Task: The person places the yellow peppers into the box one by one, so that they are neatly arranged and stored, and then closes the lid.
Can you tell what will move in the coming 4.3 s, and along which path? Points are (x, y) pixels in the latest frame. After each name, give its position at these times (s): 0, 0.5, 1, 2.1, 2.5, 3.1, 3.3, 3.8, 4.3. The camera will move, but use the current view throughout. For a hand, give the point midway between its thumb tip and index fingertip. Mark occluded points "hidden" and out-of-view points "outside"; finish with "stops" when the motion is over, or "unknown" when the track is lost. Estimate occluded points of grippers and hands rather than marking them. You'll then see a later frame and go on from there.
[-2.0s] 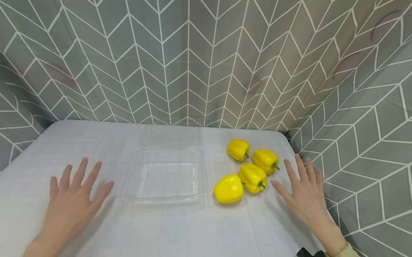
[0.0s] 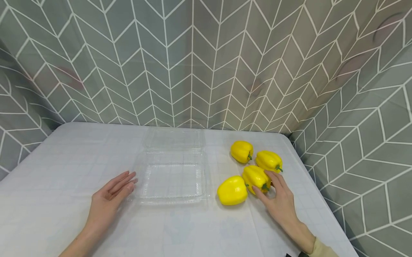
yellow bell pepper: (256, 180) (257, 180) (258, 177) (246, 163) (235, 161) (225, 159) (221, 159) (210, 160) (199, 162)
right hand: (260, 181) (261, 182) (263, 180) (252, 166) (241, 163) (230, 160) (226, 160) (213, 159) (202, 161)

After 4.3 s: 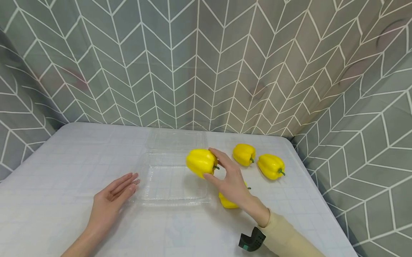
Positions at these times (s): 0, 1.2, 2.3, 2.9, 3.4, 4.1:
yellow bell pepper: (202, 163) (187, 172) (189, 169) stops
right hand: (204, 163) (188, 171) (192, 168) stops

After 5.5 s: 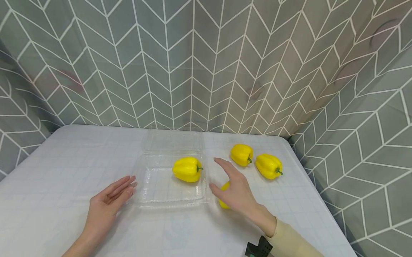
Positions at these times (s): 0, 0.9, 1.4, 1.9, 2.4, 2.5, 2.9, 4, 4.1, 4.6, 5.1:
yellow bell pepper: (225, 196) (225, 196) (225, 196) (225, 196) (231, 194) (231, 194) (231, 194) (231, 193) (232, 192) (234, 188) (235, 185)
right hand: (211, 173) (228, 184) (232, 188) (232, 190) (233, 190) (233, 191) (234, 191) (234, 191) (234, 190) (237, 186) (238, 183)

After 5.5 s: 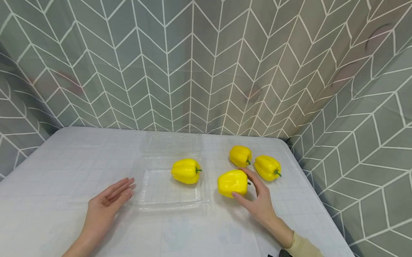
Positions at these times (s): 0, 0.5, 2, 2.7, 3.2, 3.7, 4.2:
yellow bell pepper: (232, 183) (232, 180) (221, 175) (215, 175) (208, 177) (203, 177) (196, 177)
right hand: (236, 182) (235, 178) (224, 174) (218, 174) (211, 175) (205, 175) (199, 176)

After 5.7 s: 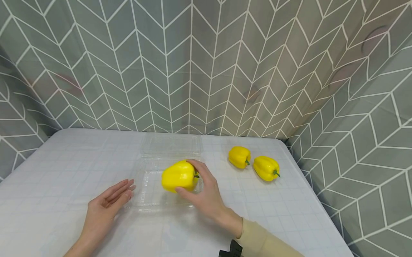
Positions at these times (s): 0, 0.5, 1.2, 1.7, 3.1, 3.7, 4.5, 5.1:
yellow bell pepper: (178, 177) (172, 176) (159, 178) (153, 176) (151, 183) (152, 183) (152, 177) (153, 176)
right hand: (178, 175) (172, 174) (158, 175) (151, 173) (149, 181) (149, 180) (153, 175) (156, 174)

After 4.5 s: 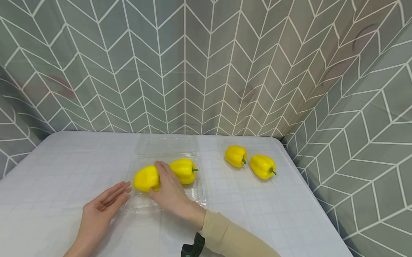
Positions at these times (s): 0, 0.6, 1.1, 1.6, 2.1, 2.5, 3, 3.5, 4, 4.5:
right hand: (149, 176) (152, 175) (152, 173) (154, 173) (153, 172) (159, 171) (172, 171) (182, 173) (191, 173) (202, 173)

